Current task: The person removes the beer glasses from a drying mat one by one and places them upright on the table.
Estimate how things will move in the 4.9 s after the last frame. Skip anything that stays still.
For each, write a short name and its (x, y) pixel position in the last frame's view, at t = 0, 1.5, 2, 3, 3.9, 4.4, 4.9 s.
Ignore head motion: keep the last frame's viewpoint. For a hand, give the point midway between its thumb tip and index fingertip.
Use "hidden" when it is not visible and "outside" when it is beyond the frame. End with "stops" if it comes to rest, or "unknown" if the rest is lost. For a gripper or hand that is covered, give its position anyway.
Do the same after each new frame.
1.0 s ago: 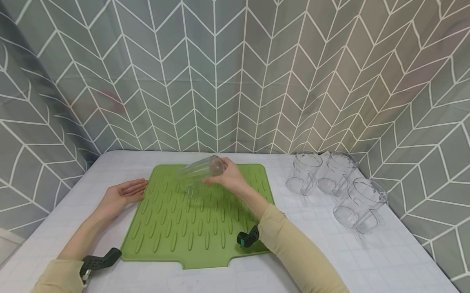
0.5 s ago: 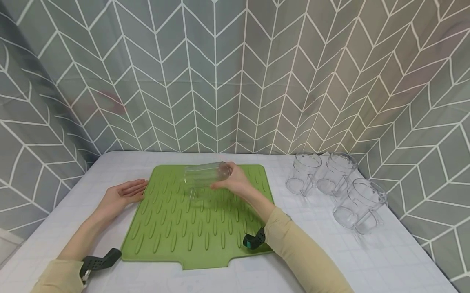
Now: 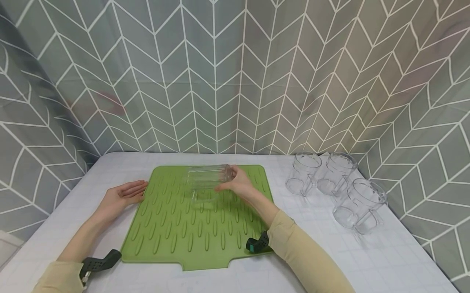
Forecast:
clear beer glass with handle: (209, 177) (216, 184) (219, 187) (224, 194) stops
left hand: (140, 188) (140, 188) (140, 188) (140, 188) (149, 186) (167, 191) (187, 201)
right hand: (219, 178) (230, 185) (230, 190) (236, 195) stops

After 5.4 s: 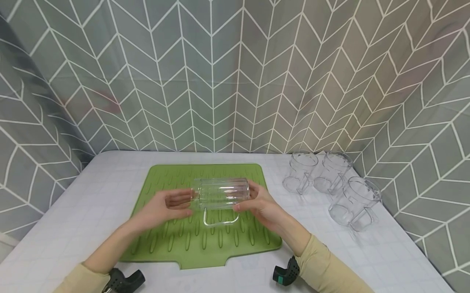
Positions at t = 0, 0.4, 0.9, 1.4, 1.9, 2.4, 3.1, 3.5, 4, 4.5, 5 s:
left hand: (190, 204) (193, 206) (194, 205) (193, 204) (191, 201) (189, 198) (189, 194) (189, 193) (192, 194) stops
right hand: (231, 195) (231, 195) (231, 196) (232, 196) (231, 197) (228, 200) (223, 206) (220, 208) (217, 213) stops

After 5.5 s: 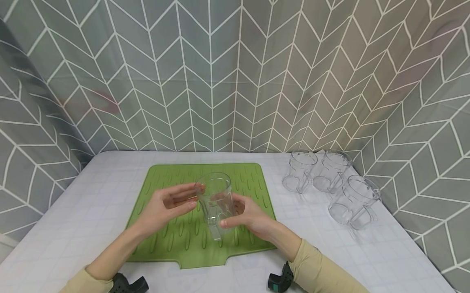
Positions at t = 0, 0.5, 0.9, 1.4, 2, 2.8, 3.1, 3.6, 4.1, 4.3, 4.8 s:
clear beer glass with handle: (218, 201) (219, 203) (220, 203) (221, 205) (222, 204) (222, 204) (224, 203) (226, 202) (231, 201) (235, 200) (247, 200)
left hand: (194, 196) (195, 198) (196, 199) (192, 196) (168, 180) (128, 175) (126, 178) (131, 181) stops
right hand: (214, 212) (216, 211) (217, 210) (218, 210) (219, 211) (221, 211) (222, 210) (225, 209) (230, 207) (234, 206) (247, 206)

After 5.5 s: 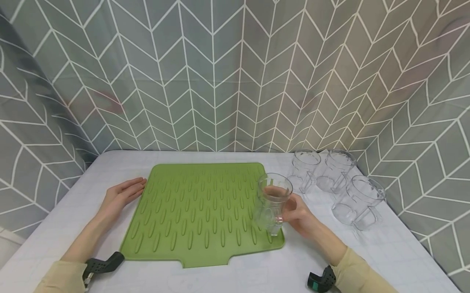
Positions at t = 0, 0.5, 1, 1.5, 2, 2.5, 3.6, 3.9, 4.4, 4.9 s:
clear beer glass with handle: (271, 201) (284, 202) (297, 204) (304, 205) (311, 205) (315, 206) (318, 203) stops
right hand: (271, 206) (284, 206) (298, 208) (305, 209) (312, 211) (316, 211) (321, 208) (321, 207) (325, 205) (338, 195)

